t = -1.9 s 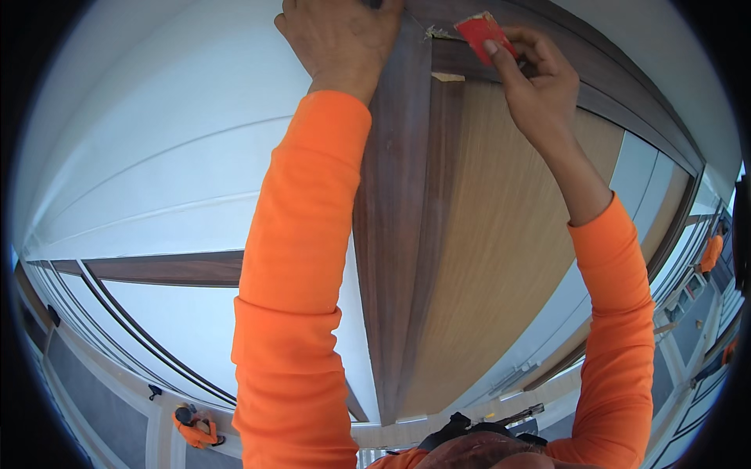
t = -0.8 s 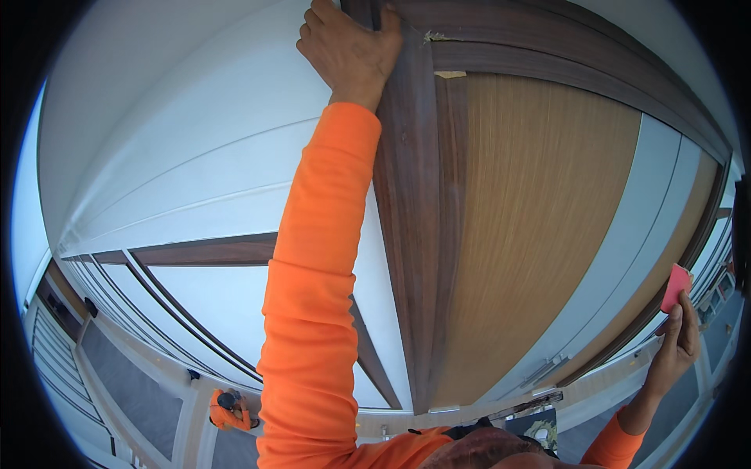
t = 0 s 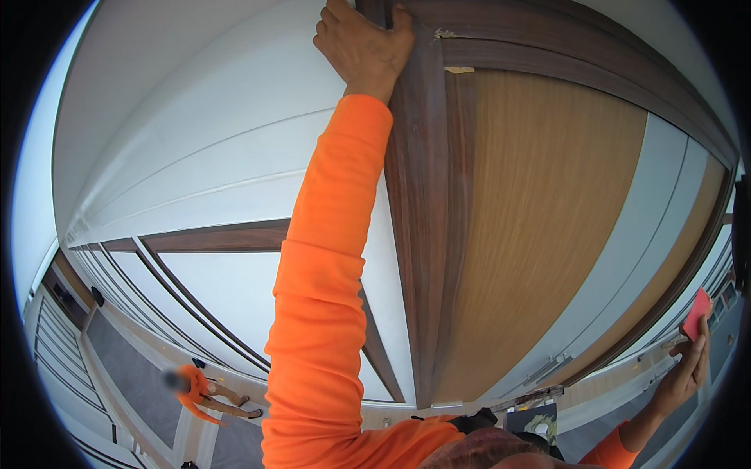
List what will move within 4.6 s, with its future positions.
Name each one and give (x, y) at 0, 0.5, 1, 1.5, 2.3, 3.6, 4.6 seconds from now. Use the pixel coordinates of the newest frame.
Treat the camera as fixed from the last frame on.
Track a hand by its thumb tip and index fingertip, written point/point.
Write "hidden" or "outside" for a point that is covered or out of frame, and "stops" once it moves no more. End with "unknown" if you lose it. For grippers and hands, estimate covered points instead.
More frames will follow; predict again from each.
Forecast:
red plastic putty spreader: (697, 313) (689, 365) (638, 411) (554, 459) hidden (607, 319) (592, 330)
dark square mixing board with putty: (533, 424) (533, 424) (533, 424) (533, 424) (545, 428) (502, 316) (484, 326)
left hand: (394, 11)/outside (429, 244)/(387, 212) (466, 395)/(476, 372) (493, 434)/(509, 415) (509, 436)/(531, 417) (473, 329)/(486, 324) (458, 326)/(483, 325)
right hand: (702, 343)/(706, 318) (682, 380)/(696, 365) (641, 410)/(638, 411) (556, 458)/(552, 458) (571, 462)/(568, 455) (613, 317)/(606, 312) (592, 329)/(594, 326)

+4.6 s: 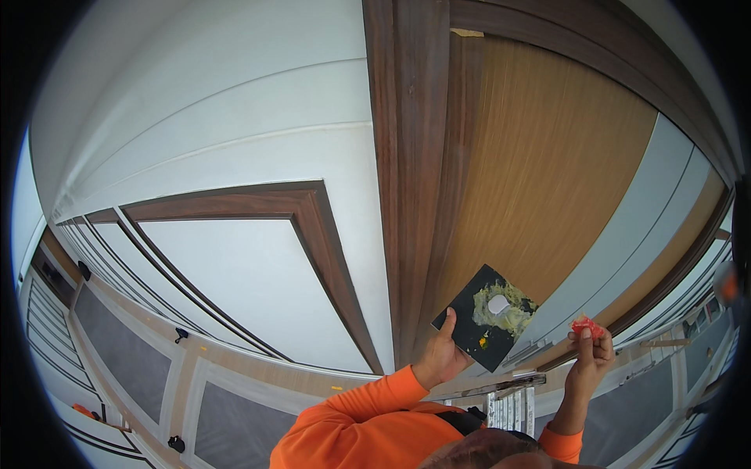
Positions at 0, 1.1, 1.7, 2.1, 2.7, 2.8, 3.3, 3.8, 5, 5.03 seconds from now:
red plastic putty spreader: (586, 329) (543, 343) (502, 338) (522, 320) (515, 311) (515, 312) (506, 319) (515, 333) (505, 341) (500, 342)
dark square mixing board with putty: (486, 318) (482, 312) (480, 305) (477, 302) (478, 299) (478, 299) (480, 301) (481, 300) (477, 307) (476, 305)
left hand: (451, 308)/(476, 308) (441, 320)/(470, 317) (441, 311)/(476, 311) (441, 305)/(476, 310) (446, 310)/(482, 320) (447, 311)/(481, 322) (450, 311)/(482, 320) (449, 304)/(482, 310) stops
right hand: (586, 329)/(588, 325) (540, 347)/(541, 337) (511, 345)/(503, 334) (530, 325)/(524, 316) (523, 318)/(517, 310) (522, 319)/(516, 311) (513, 325)/(506, 316) (526, 338)/(516, 327) (516, 350)/(508, 338) (513, 350)/(505, 338)

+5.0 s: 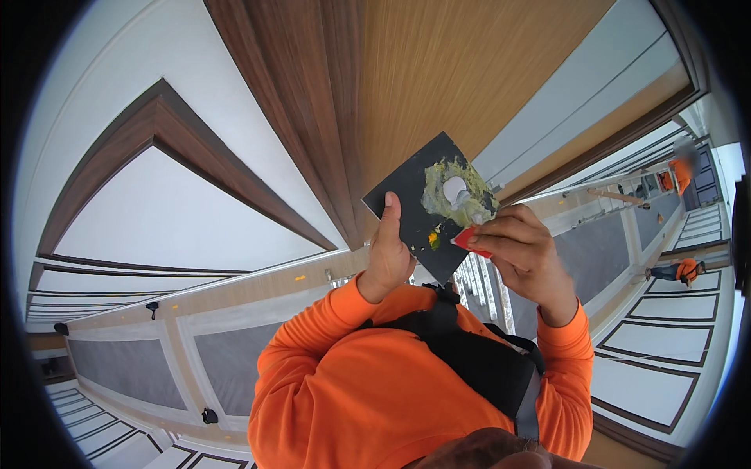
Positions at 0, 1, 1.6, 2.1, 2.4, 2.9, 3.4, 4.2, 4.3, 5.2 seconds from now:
red plastic putty spreader: (469, 240) (475, 243) (493, 228) (497, 232) (494, 220) (499, 225) (496, 223) (489, 214) (485, 221) (496, 217)
left hand: (390, 198)/(432, 190) (393, 196)/(435, 192) (396, 205)/(419, 192) (386, 196)/(431, 191) (391, 199)/(430, 192) (388, 199)/(433, 193) (431, 226)/(413, 189) (415, 214)/(417, 187) (420, 220)/(409, 185) (418, 220)/(419, 193)
right hand: (488, 248)/(477, 237) (485, 244)/(477, 238) (507, 239)/(497, 227) (512, 237)/(498, 224) (508, 231)/(495, 216) (510, 231)/(498, 220) (508, 229)/(498, 219) (502, 227)/(489, 218) (501, 227)/(488, 218) (506, 226)/(497, 219)

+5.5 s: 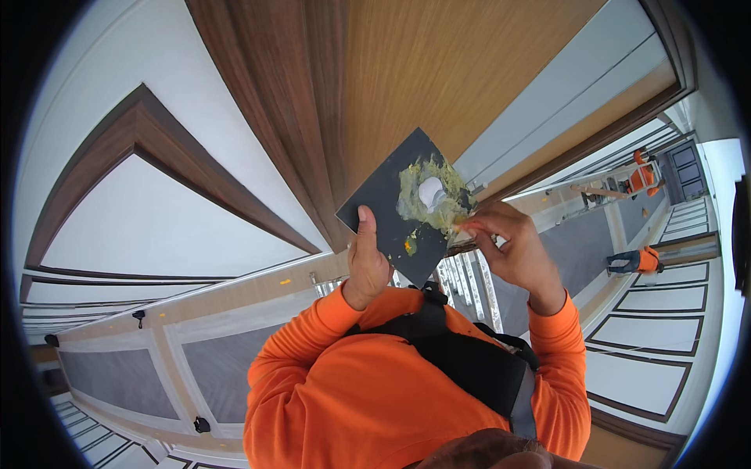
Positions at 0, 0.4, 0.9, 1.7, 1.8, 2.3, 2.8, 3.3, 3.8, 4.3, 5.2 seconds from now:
red plastic putty spreader: (469, 226) (464, 236) (485, 218) (461, 229) (463, 230) (466, 229) (483, 236) (483, 218) (473, 214) (477, 230) (493, 227)
left hand: (398, 220)/(393, 194) (411, 234)/(386, 200) (410, 240)/(376, 199) (406, 236)/(374, 199) (410, 237)/(374, 194) (385, 213)/(400, 202) (388, 218)/(391, 203) (408, 240)/(373, 210) (407, 237)/(371, 204) (398, 227)/(375, 200) (375, 235)/(394, 208)
right hand: (482, 228)/(471, 221) (477, 250)/(467, 235) (488, 230)/(480, 218) (479, 229)/(464, 221) (481, 235)/(465, 226) (475, 247)/(467, 229) (496, 246)/(486, 232) (488, 227)/(480, 218) (484, 225)/(472, 216) (489, 243)/(477, 230) (493, 230)/(489, 222)

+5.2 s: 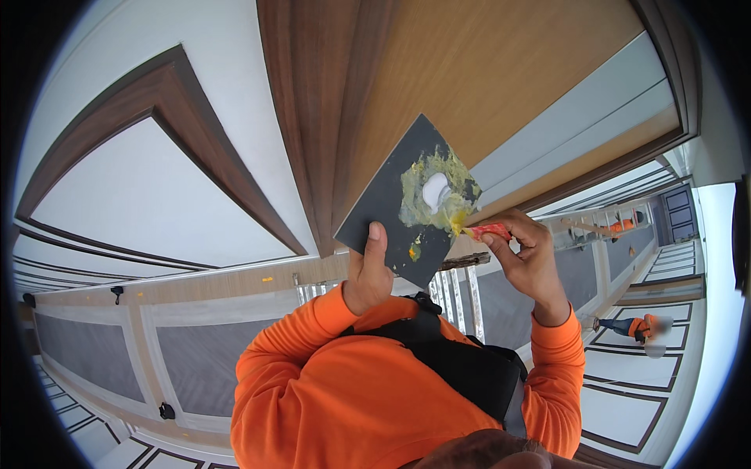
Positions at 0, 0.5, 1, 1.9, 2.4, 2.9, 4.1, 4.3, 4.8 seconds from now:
red plastic putty spreader: (488, 232) (483, 221) (518, 204) hidden hidden hidden hidden hidden hidden
left hand: (374, 227)/(395, 205) (373, 231)/(397, 206) (373, 236)/(383, 210) (407, 238)/(375, 202) (394, 235)/(379, 205) (393, 238)/(375, 208) (389, 241)/(375, 208) (389, 240)/(372, 209) (398, 237)/(376, 209)
right hand: (488, 235)/(484, 227) (484, 229)/(477, 219) (528, 214)/(526, 206) unknown

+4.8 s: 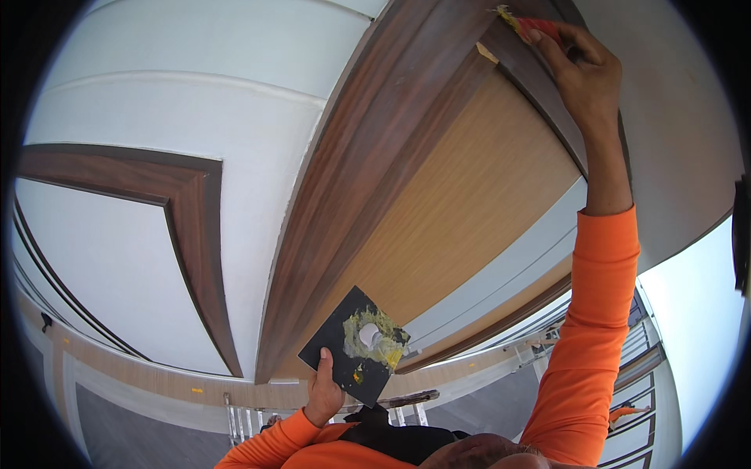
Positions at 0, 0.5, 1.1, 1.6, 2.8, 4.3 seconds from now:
left hand: (344, 369)/(329, 345) (339, 367)/(331, 343) (335, 360)/(341, 347) stops

